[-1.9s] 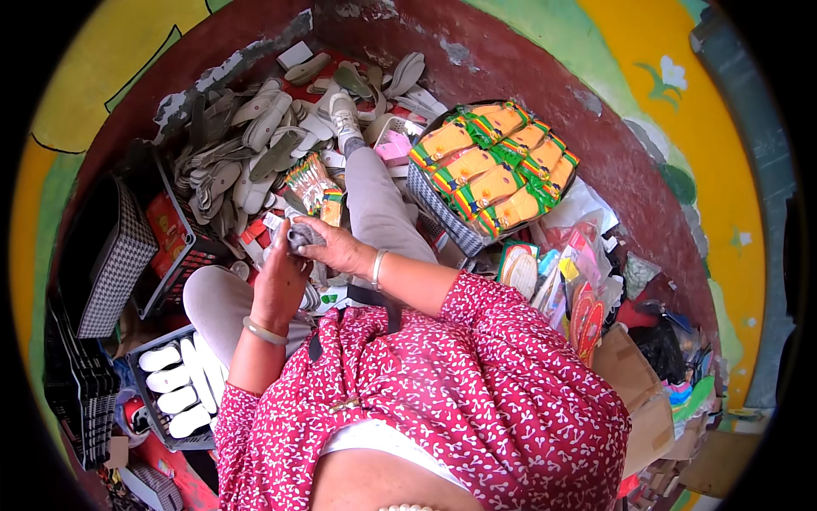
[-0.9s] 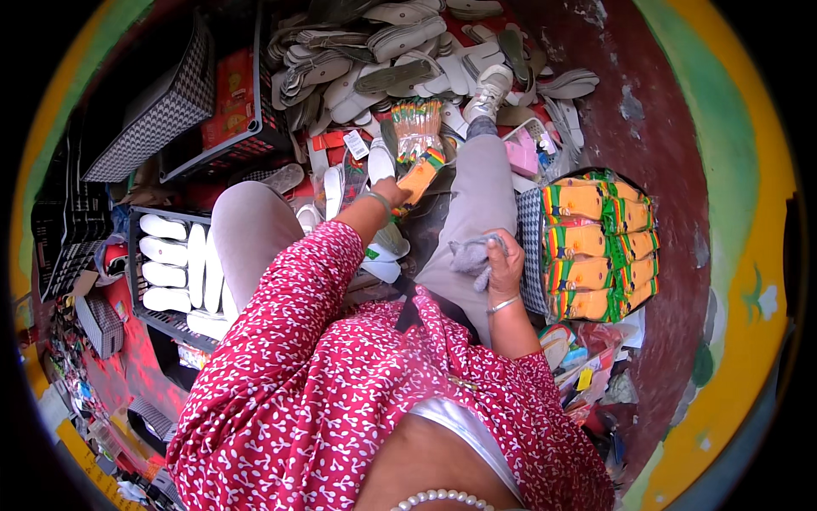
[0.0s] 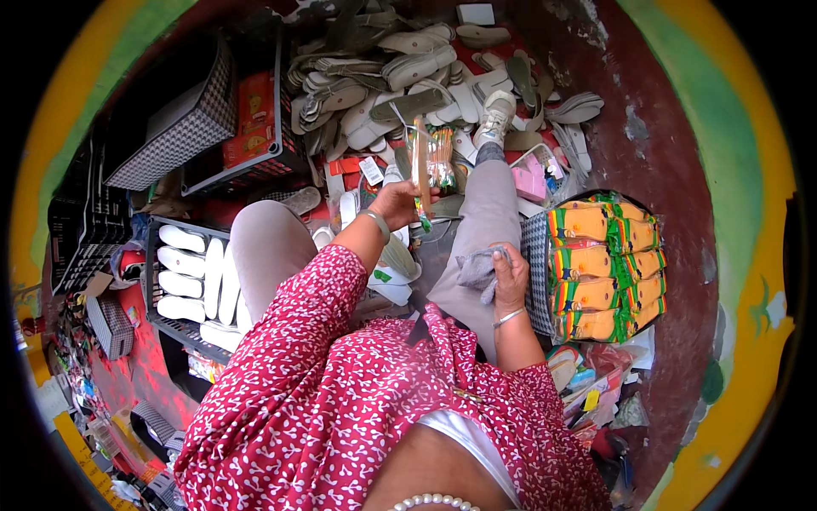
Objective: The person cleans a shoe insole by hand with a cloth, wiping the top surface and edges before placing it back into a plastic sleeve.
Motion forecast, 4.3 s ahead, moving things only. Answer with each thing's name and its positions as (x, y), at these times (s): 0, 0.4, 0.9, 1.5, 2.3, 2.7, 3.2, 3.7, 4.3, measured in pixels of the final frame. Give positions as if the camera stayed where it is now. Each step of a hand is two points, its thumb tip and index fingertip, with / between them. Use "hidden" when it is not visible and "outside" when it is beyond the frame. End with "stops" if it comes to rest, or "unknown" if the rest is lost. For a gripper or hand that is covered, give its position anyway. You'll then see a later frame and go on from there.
gray cloth: (479, 270) (497, 277) (420, 276) (416, 298) (433, 295) (423, 294) (345, 268) (377, 191) (360, 217)
orange insole in colorful plastic sleeve: (421, 172) (381, 269) (323, 364) (227, 331) (375, 300) (353, 324) (331, 330) (361, 331) (351, 354)
thin white tie strip: (416, 129) (404, 169) (394, 222) hidden hidden hidden hidden hidden hidden
left hand: (417, 194)/(433, 184) (351, 279)/(415, 229) (309, 360)/(351, 302) (231, 318)/(263, 258) (374, 316)/(357, 245) (323, 294)/(381, 228) (321, 268)/(362, 211) (336, 234)/(384, 213) (343, 249)/(380, 223)
right hand: (496, 251)/(490, 251) (507, 255)/(499, 241) (413, 229)/(413, 228) (400, 277)/(405, 274) (429, 249)/(419, 233) (421, 245)/(408, 238) (377, 297)/(370, 255) (376, 239)/(378, 195) (379, 245)/(372, 210)

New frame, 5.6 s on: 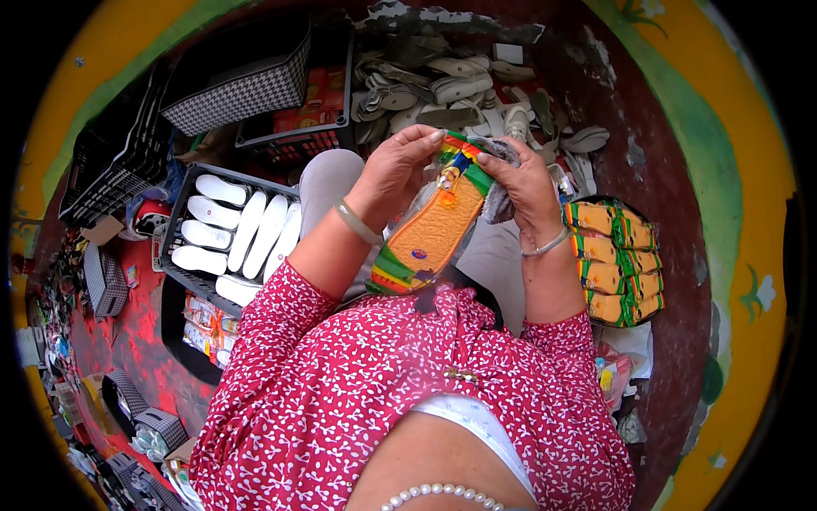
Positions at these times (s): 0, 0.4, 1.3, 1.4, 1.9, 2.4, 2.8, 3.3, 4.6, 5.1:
gray cloth: (499, 179) (501, 180) (471, 216) (473, 226) (471, 215) (477, 197) (490, 211) (464, 216) (472, 186) (494, 190)
orange insole in colorful plastic sleeve: (437, 220) (434, 221) (430, 251) (431, 256) (434, 251) (437, 248) (440, 250) (436, 251) (428, 238) (422, 216)
left hand: (439, 136)/(444, 136) (445, 151)/(452, 153) (466, 211)/(466, 207) (467, 215)/(468, 213) (461, 241)/(467, 191) (459, 237)/(466, 186) (462, 240)/(466, 197) (453, 228)/(459, 192) (445, 206)/(450, 188) (424, 179)/(433, 159)
right hand: (482, 156)/(479, 142) (484, 156)/(481, 142) (481, 210)/(467, 187) (473, 220)/(462, 201) (475, 208)/(472, 203) (489, 187)/(482, 187) (483, 210)/(482, 199) (465, 207)/(463, 203) (481, 179)/(468, 179) (504, 178)/(482, 166)

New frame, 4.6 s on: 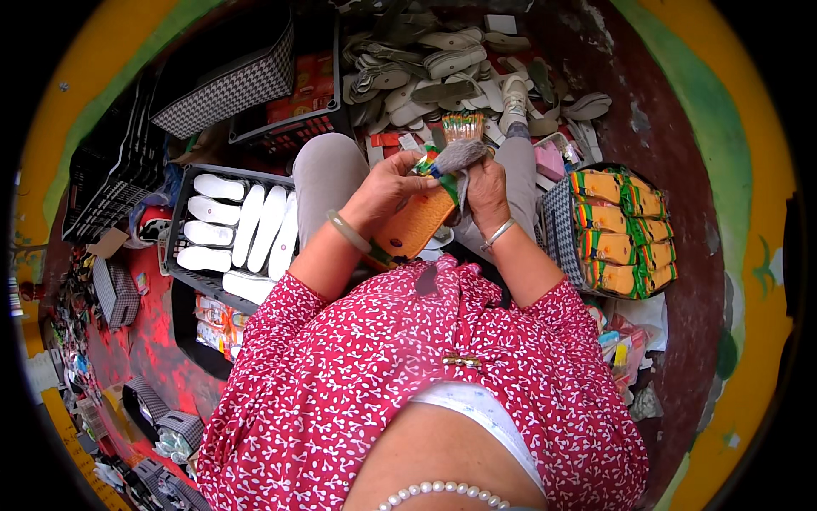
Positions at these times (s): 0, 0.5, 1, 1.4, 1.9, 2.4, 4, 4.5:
gray cloth: (460, 158) (480, 161) (454, 164) (456, 169) (456, 164) (466, 171) (422, 206) (445, 189)
orange insole in colorful plastic sleeve: (416, 217) (403, 194) (410, 211) (408, 213) (407, 211) (411, 211) (391, 169) (384, 144)
left hand: (431, 182)/(435, 163) (401, 155)/(411, 133) (422, 166)/(430, 145) (426, 168)/(434, 149) (427, 164)/(432, 155) (424, 163)/(431, 158) (369, 116)/(374, 105) (337, 108)/(336, 98)
right hand: (468, 151)/(455, 151) (489, 147)/(465, 136) (461, 159)/(459, 147) (465, 170)/(458, 149) (462, 164)/(459, 147) (475, 168)/(471, 148) (416, 209)/(406, 199) (447, 181)/(438, 169)

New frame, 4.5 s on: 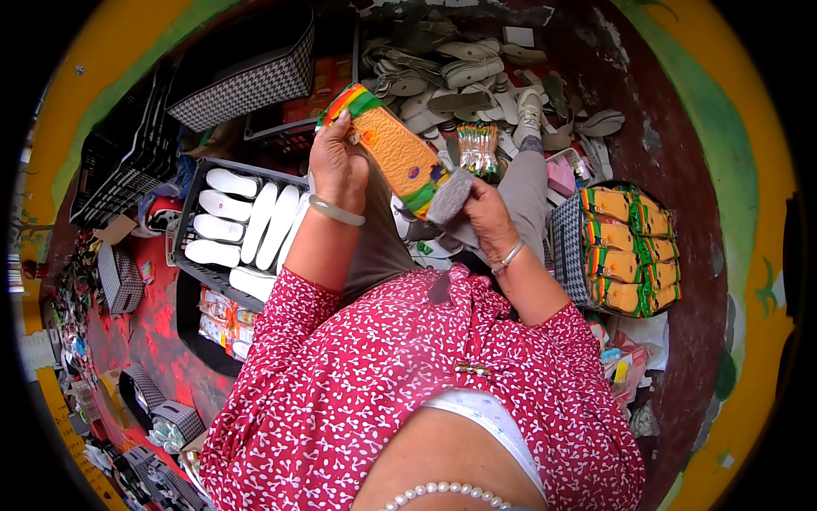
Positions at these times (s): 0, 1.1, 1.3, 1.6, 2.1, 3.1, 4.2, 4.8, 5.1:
gray cloth: (449, 199) (489, 224) (488, 226) (487, 233) (470, 242) (509, 237) (529, 195) (512, 227) (481, 222)
orange insole in colorful plastic sleeve: (391, 151) (422, 232) (420, 234) (418, 240) (413, 250) (414, 238) (428, 242) (453, 228) (454, 217)
left hand: (345, 112)/(346, 103) (443, 231)/(440, 217) (443, 235)/(438, 219) (438, 241)/(435, 223) (437, 253)/(426, 235) (435, 218)/(432, 214) (446, 207)/(434, 218) (452, 218)/(442, 212) (458, 228)/(453, 211)
right hand: (452, 191)/(443, 180) (501, 212)/(502, 210) (503, 216)/(500, 212) (502, 225)/(502, 218) (473, 242)/(476, 225) (531, 214)/(490, 206) (559, 170)/(547, 168) (503, 204)/(477, 188) (480, 204)/(478, 188)

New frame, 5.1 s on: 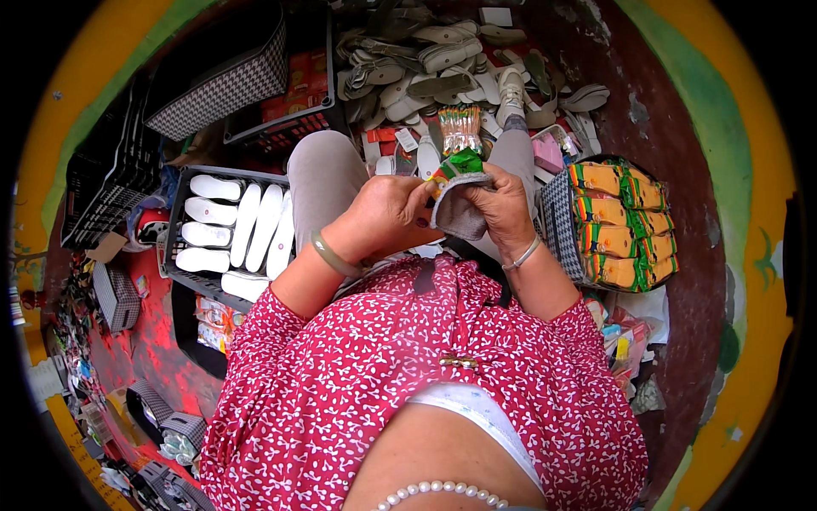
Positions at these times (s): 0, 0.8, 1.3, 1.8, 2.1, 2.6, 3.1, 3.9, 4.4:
gray cloth: (461, 207) (518, 179) (464, 195) (472, 188) (482, 183) (502, 156) (483, 164) (483, 170) (527, 148)
orange insole in colorful plastic sleeve: (431, 204) (392, 202) (425, 186) (439, 195) (446, 194) (453, 195) (438, 185) (440, 204) (416, 184)
left hand: (436, 215)/(430, 198) (390, 161)/(387, 176) (422, 144)/(425, 158) (448, 176)/(455, 168) (450, 182)/(457, 182) (459, 184)/(460, 186) (454, 145)/(461, 144) (456, 159)/(458, 166) (423, 137)/(428, 147)
right hand: (458, 188)/(455, 172) (562, 144)/(548, 137) (474, 163)/(456, 142) (482, 156)/(484, 134) (496, 152)/(494, 132) (520, 127)/(517, 121) (500, 134)/(487, 110) (491, 140)/(497, 129) (574, 124)/(560, 116)

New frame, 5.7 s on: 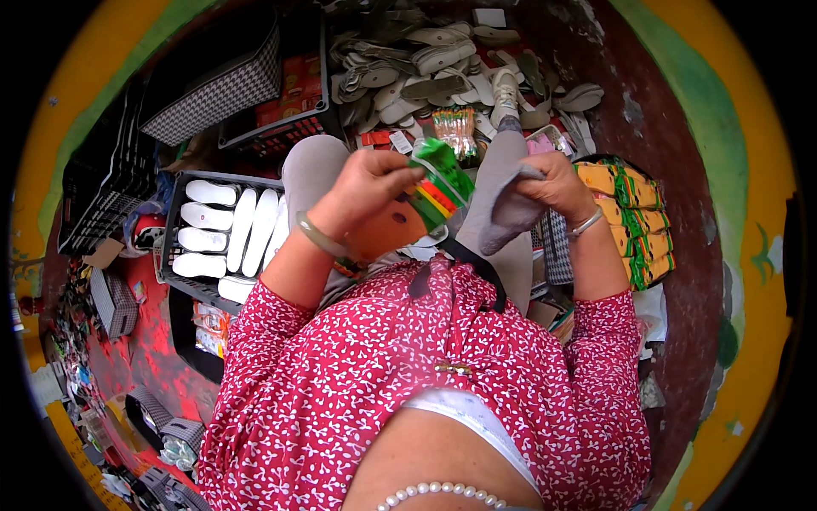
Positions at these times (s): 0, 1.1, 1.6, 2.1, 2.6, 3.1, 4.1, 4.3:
gray cloth: (511, 207) (465, 203) (476, 216) (473, 189) (497, 167) (418, 175) (417, 152) (411, 201)
orange insole in colorful plastic sleeve: (397, 217) (415, 224) (411, 216) (400, 209) (378, 176) (402, 188) (408, 189) (396, 192)
left hand: (419, 173)/(416, 184) (443, 173)/(444, 170) (434, 162)/(433, 162) (435, 152)/(441, 154) (354, 99)/(377, 107) (377, 113)/(399, 119) (384, 121)/(402, 126) (361, 125)/(378, 130)
right hand: (514, 184)/(511, 185) (448, 193)/(452, 195) (463, 198)/(466, 203) (459, 179)/(455, 181) (521, 131)/(495, 132) (406, 153)/(395, 154) (404, 141)/(398, 140) (393, 194)/(385, 188)

